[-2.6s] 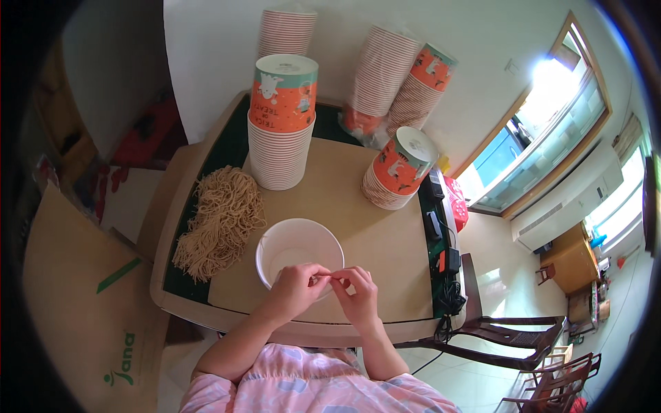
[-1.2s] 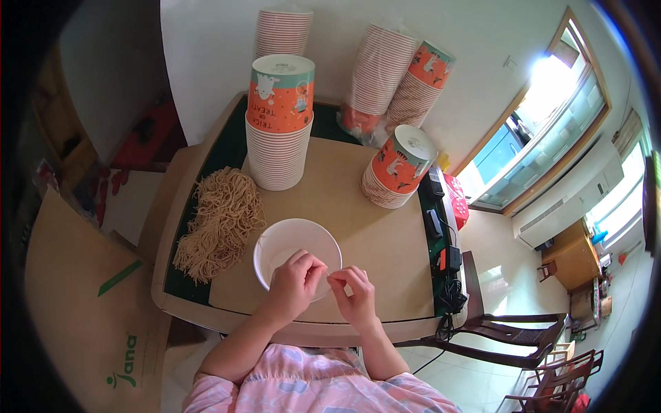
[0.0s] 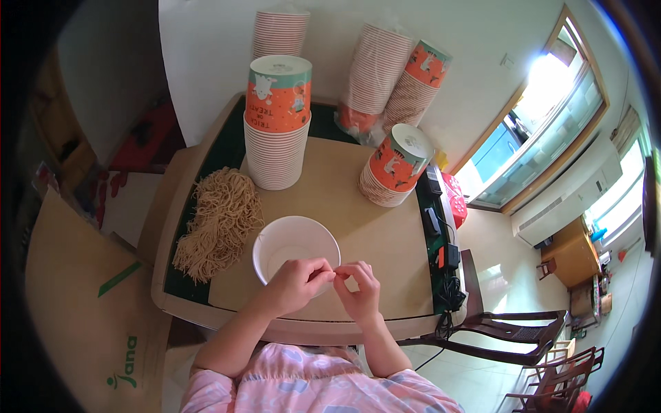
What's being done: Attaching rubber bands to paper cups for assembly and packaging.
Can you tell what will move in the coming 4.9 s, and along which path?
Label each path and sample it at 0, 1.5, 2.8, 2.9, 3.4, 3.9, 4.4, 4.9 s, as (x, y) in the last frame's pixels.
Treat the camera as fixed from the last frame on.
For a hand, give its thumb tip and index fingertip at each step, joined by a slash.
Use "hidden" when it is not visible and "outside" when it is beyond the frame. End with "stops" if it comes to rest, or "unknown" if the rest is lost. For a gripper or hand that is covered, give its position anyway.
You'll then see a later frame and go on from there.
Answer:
orange printed paper bucket: (296, 255) (314, 279) (428, 121) (409, 145) (401, 154) stops
tan elastic string: (335, 273) (266, 279) hidden hidden hidden hidden hidden hidden
left hand: (332, 275)/(327, 278) (277, 246)/(276, 252) (287, 287)/(286, 278) (287, 289)/(287, 283) (287, 290)/(287, 287) unknown
right hand: (336, 276)/(339, 273) (341, 236)/(342, 237) (425, 127)/(428, 110) (406, 149)/(411, 130) (345, 379)/(347, 375) (336, 357)/(336, 352) (332, 343)/(331, 341) (350, 350)/(347, 348)

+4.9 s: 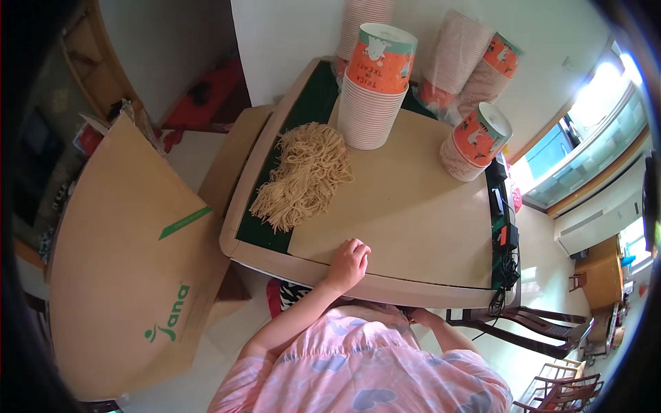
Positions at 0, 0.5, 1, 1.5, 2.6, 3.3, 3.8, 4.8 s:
orange printed paper bucket: (381, 60) (381, 60) (381, 60) (381, 60) (381, 60) (381, 60) (381, 60) (397, 39)
left hand: (366, 256)/(367, 254) (371, 260)/(372, 257) (376, 268)/(376, 265) (270, 308)/(266, 308) (292, 342)/(288, 341) (267, 312)/(266, 313) (346, 148)/(345, 149) (353, 59)/(352, 64)
right hand: (402, 320)/(399, 318) (410, 272)/(409, 272) (413, 257)/(416, 256) (414, 255)/(417, 253) (410, 251)/(413, 250) (424, 150)/(426, 142) (412, 94)/(413, 93) (430, 67)/(426, 70)

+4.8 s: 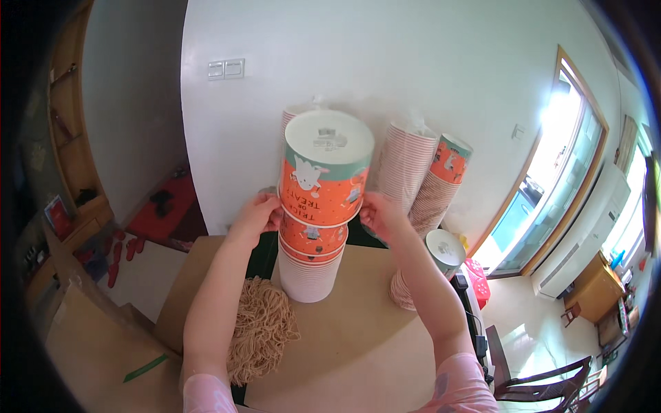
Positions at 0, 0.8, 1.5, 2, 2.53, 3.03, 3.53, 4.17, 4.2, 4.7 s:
orange printed paper bucket: (324, 170) (348, 338) stops
tan elastic string: hidden hidden hidden hidden hidden hidden hidden (227, 260) (230, 261) (297, 391)
left hand: (279, 201)/(279, 206) (278, 407)/(276, 401) (277, 407)/(279, 403) (277, 408)/(279, 403) (279, 410)/(280, 405) (273, 381)/(270, 376) (249, 300)/(246, 301) (218, 230)/(215, 229) (218, 230)/(215, 229) (293, 387)/(290, 387)
right hand: (363, 196)/(359, 199) (365, 367)/(370, 359) (363, 368)/(366, 363) (371, 369)/(371, 363) (340, 394)/(337, 391) (333, 393)/(331, 389) (334, 389)/(333, 384) (333, 390)/(331, 385) (332, 390)/(331, 386) (306, 394)/(294, 392)

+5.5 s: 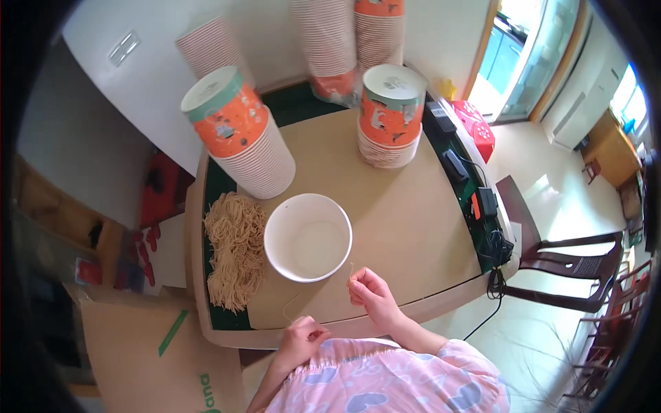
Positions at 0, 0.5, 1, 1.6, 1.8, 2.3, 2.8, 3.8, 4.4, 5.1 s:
tan elastic string: (299, 300) (341, 315) (325, 306) (319, 313) (320, 312) (319, 310) (322, 309) (332, 316) stops
left hand: (327, 335)/(325, 332) (324, 282)/(323, 280) (321, 303)/(319, 310) (314, 309)/(314, 315) (315, 306)/(314, 314) (309, 306)/(310, 311) (320, 312)/(321, 315) (325, 287)/(321, 274) (323, 267)/(324, 257) (322, 264)/(322, 252)
right hand: (352, 280)/(352, 284) (351, 283)/(351, 284) (330, 309)/(331, 305) (326, 315)/(326, 311) (326, 314)/(325, 310) (327, 310)/(327, 307) (328, 311)/(328, 309) (336, 281)/(340, 280) (336, 265)/(342, 264) (329, 265)/(335, 262)

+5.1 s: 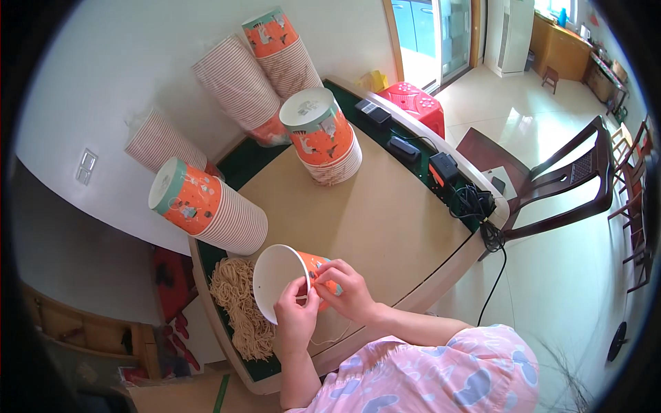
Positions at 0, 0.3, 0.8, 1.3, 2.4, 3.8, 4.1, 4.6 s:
orange printed paper bucket: (292, 283) (293, 282) (290, 282) (287, 280) (295, 274) stops
tan elastic string: (337, 335) (332, 335) (345, 321) (323, 302) (335, 295) (336, 307) stops
left hand: (312, 289)/(309, 278) (317, 287)/(317, 277) (316, 282)/(316, 280) (304, 292)/(302, 290) (317, 268)/(318, 259) (334, 253)/(336, 251) stops
right hand: (317, 287)/(320, 283) (325, 282)/(326, 277) (329, 281)/(328, 273) (329, 288)/(319, 278) (331, 262)/(329, 260) (325, 260)/(324, 254) (319, 245)/(316, 240) (323, 254)/(318, 252)

